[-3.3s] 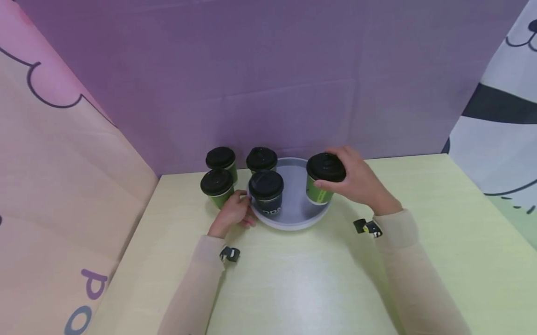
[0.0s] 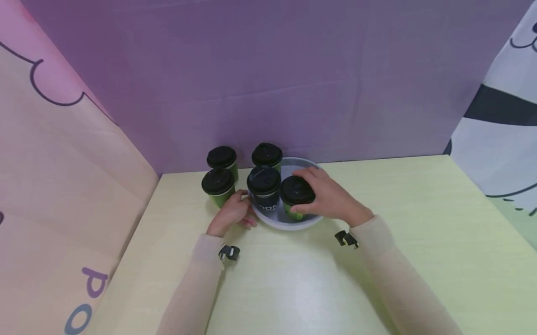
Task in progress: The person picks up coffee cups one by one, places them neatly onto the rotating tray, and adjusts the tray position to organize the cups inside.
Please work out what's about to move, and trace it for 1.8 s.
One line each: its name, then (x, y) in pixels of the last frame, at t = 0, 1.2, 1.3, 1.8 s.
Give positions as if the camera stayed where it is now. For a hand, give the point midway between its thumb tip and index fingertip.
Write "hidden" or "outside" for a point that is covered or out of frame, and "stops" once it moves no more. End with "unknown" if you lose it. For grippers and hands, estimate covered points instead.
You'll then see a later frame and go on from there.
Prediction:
right hand: (293, 192) (293, 189) (295, 184) (323, 172)

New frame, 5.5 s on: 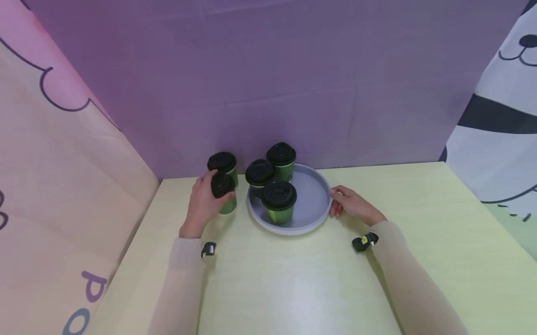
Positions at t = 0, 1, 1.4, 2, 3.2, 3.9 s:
black lidded coffee cup: (260, 180) (262, 175) (264, 173) (264, 172) (268, 168) (270, 167)
green coffee cup with black lid: (282, 162) (286, 162) (289, 162) (289, 163) (298, 164) (300, 165)
green coffee cup with black lid: (279, 203) (275, 201) (272, 199) (270, 199) (265, 195) (264, 193)

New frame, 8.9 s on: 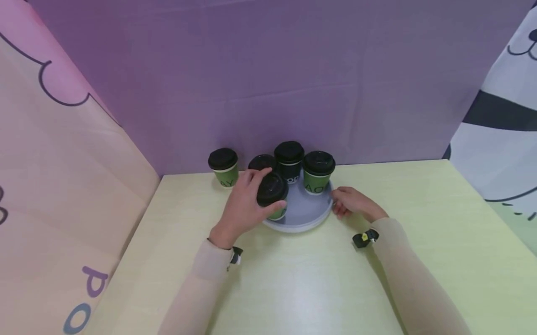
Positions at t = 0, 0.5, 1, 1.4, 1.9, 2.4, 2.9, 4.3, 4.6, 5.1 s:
black lidded coffee cup: (289, 162) (291, 162) (292, 162) (293, 162) (293, 162) (293, 163) (293, 163) (299, 163) stops
green coffee cup with black lid: (318, 173) (319, 174) (319, 175) (319, 176) (319, 177) (319, 176) (320, 176) (320, 182) stops
green coffee cup with black lid: (272, 195) (272, 196) (272, 196) (271, 196) (268, 197) (268, 196) (267, 195) (262, 192) stops
left hand: (279, 186) (278, 186) (277, 187) (276, 187) (274, 186) (274, 186) (265, 178) (225, 161) (226, 157) (230, 154)

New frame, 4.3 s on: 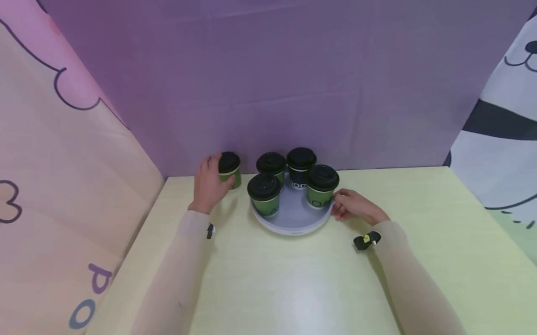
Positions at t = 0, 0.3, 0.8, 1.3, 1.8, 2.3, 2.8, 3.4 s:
green coffee cup with black lid: (228, 170) (227, 170) (228, 170) (228, 171) (227, 170) (225, 173) (219, 176) (219, 178)

